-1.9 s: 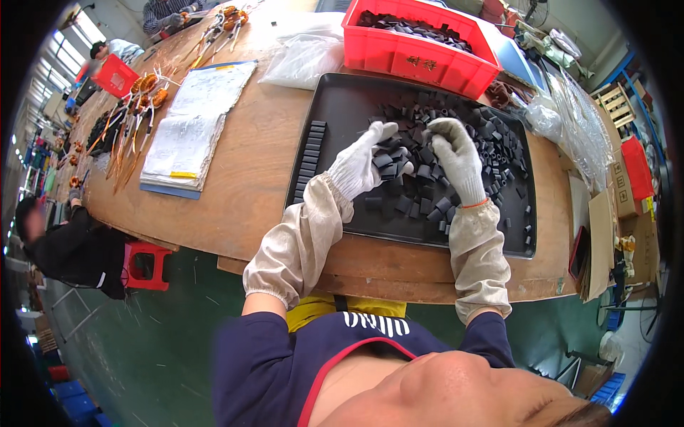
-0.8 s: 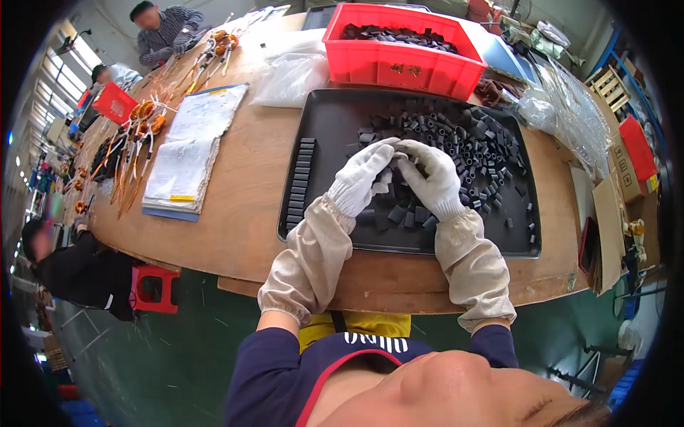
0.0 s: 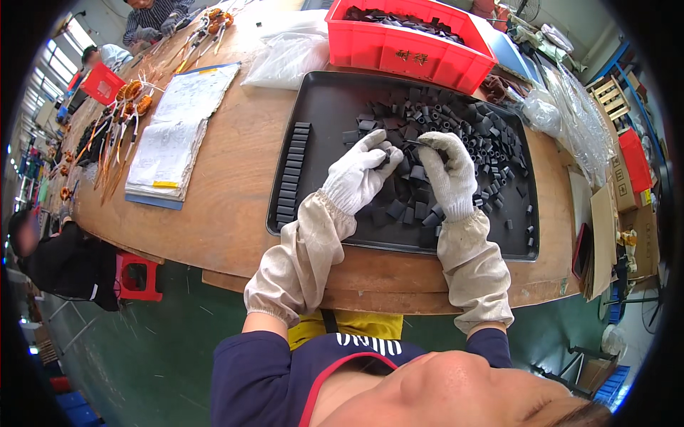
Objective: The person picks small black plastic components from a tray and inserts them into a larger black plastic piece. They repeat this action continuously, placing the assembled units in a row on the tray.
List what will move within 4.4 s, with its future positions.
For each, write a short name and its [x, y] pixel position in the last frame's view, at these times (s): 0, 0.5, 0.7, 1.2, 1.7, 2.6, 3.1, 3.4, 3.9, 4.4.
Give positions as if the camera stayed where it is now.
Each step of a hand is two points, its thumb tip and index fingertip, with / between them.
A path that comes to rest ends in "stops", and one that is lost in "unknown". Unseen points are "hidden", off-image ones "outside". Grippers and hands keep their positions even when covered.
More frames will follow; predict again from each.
black plastic sleeve: [382, 158] [382, 156] [373, 164] [388, 158] [404, 153] hidden hidden hidden hidden hidden
left hand: [378, 148]/[384, 137] [372, 132]/[385, 135] [364, 137]/[376, 137] [405, 154]/[404, 148] [399, 154]/[401, 146] [325, 109]/[322, 99] [303, 112]/[305, 98] [242, 208]/[248, 204] [222, 226]/[232, 223] [411, 225]/[407, 199]
right hand: [422, 151]/[421, 140] [418, 153]/[417, 143] [417, 155]/[415, 145] [415, 156]/[411, 145] [416, 152]/[426, 135] [422, 144]/[417, 131] [409, 151]/[404, 141] [363, 207]/[350, 193] [362, 188]/[357, 177] [416, 213]/[400, 162]

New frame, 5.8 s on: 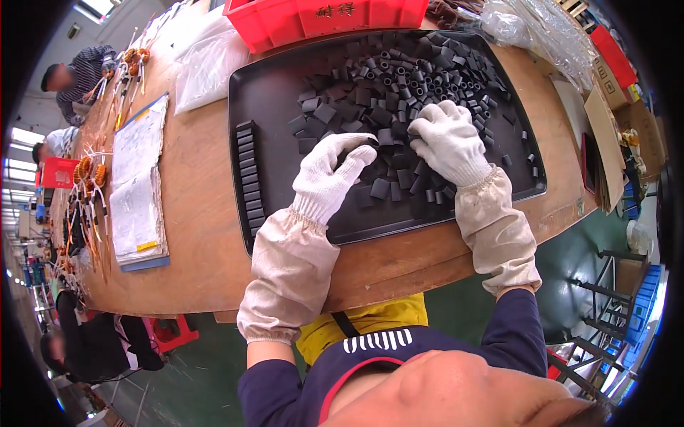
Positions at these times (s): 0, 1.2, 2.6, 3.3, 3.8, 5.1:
black plastic sleeve: [369, 143] hidden hidden [242, 121] stops
left hand: [368, 151]/[368, 140] [275, 117]/[278, 103] [282, 111]/[280, 77] [362, 133]/[374, 106] [374, 144]/[376, 109] [392, 144]/[388, 128]
right hand: [416, 143]/[419, 130] [397, 141]/[392, 123] [441, 91]/[442, 77] [409, 128]/[406, 118] [399, 140]/[393, 125] [407, 144]/[398, 132]

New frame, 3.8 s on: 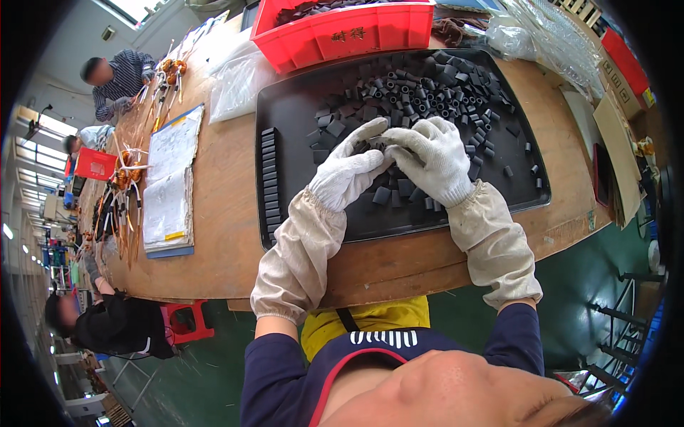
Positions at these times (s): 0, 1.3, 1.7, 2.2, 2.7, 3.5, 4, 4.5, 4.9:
black plastic sleeve: [375, 144] hidden [386, 145] [386, 151] [269, 129] stops
black plastic sleeve: hidden hidden hidden hidden hidden hidden [308, 252] [347, 285] [351, 271]
left hand: [376, 155]/[381, 124] [392, 154]/[392, 141] [382, 150]/[387, 142] [381, 155]/[387, 146] [261, 127]/[256, 116] [283, 152]/[286, 121] [323, 252]/[331, 209] [348, 252]/[365, 247] [378, 258]/[389, 247]
right hand: [398, 151]/[390, 138] [406, 155]/[395, 143] [401, 146]/[403, 129] [397, 151]/[395, 143] [405, 136]/[405, 128] [425, 116]/[427, 113] [341, 242]/[323, 223] [371, 266]/[359, 265] [388, 258]/[384, 256]

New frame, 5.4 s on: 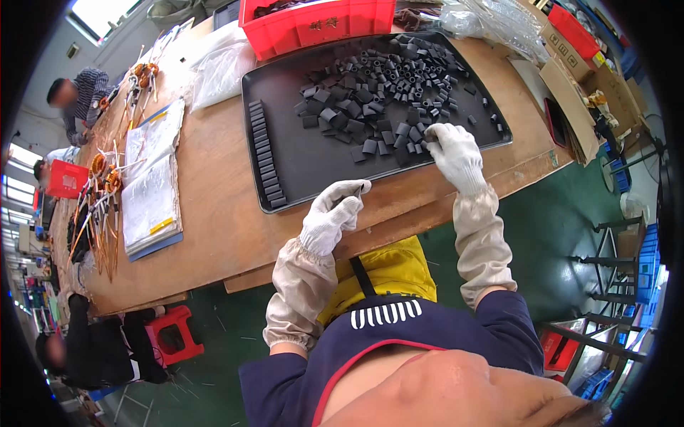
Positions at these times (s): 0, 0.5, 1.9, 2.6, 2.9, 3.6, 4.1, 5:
black plastic sleeve: [360, 190] [357, 184] [256, 104] [258, 95] stops
black plastic sleeve: hidden hidden [331, 218] [331, 218] [332, 218] [349, 157] [363, 108] [370, 114]
left hand: [355, 199]/[364, 186] [349, 193]/[359, 182] [255, 105]/[254, 98] [321, 202]/[319, 194] [330, 230]/[326, 212] [368, 112]/[366, 109] [356, 106]/[364, 106] [365, 122]/[367, 118]
right hand: [432, 142]/[432, 135] [426, 141]/[427, 132] [403, 77]/[401, 72] [399, 79]/[398, 72] [397, 79]/[396, 72] [395, 108]/[394, 96] [378, 114]/[371, 103] [376, 110]/[376, 105]

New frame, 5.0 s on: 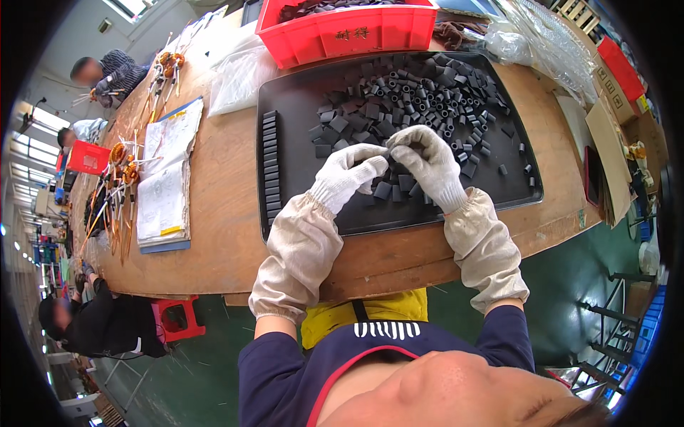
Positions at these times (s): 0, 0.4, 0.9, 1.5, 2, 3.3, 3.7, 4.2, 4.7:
black plastic sleeve: [386, 156] [383, 149] [327, 128] [269, 110] stops
small black plastic tube: hidden hidden hidden hidden hidden hidden [449, 129] [389, 158] [383, 159]
left hand: [381, 162]/[384, 154] [378, 156]/[381, 146] [266, 113]/[265, 105] [343, 149]/[353, 120] [361, 170]/[374, 136] [378, 170]/[383, 160] [374, 166]/[376, 154] [380, 167]/[381, 160] [373, 164]/[376, 160]
right hand: [394, 151]/[395, 143] [397, 151]/[396, 137] [423, 122]/[422, 109] [406, 138]/[404, 126] [386, 172]/[381, 140] [446, 139]/[452, 131] [428, 134]/[435, 127] [398, 163]/[400, 152] [391, 165]/[391, 153]

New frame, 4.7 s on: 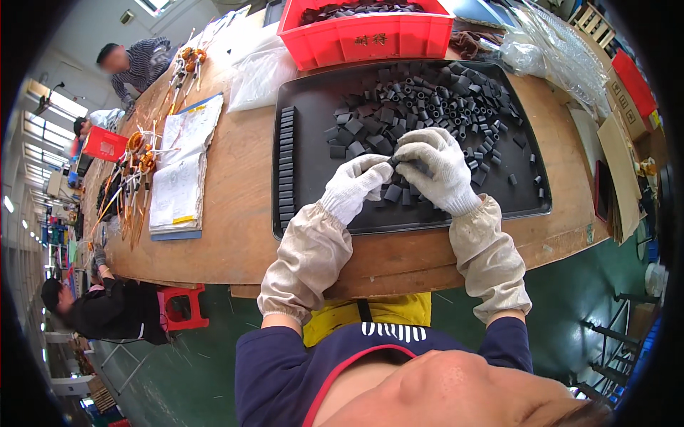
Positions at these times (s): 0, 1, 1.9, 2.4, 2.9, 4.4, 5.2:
black plastic sleeve: [391, 163] hidden [289, 104] stops
black plastic sleeve: hidden hidden [378, 171] [378, 166] [382, 181] [394, 169] [393, 173]
small black plastic tube: hidden hidden hidden hidden hidden [408, 159] [398, 172]
left hand: [386, 167]/[390, 163] [288, 108]/[286, 97] [382, 180]/[387, 141] [382, 173]/[396, 170] [375, 160]/[393, 160] [392, 173]/[393, 168] [388, 174]/[393, 170]
right hand: [403, 168]/[404, 157] [418, 153]/[416, 139] [396, 180]/[388, 165] [405, 173]/[401, 163] [410, 167]/[405, 159] [416, 157]/[409, 150] [401, 178]/[399, 170]

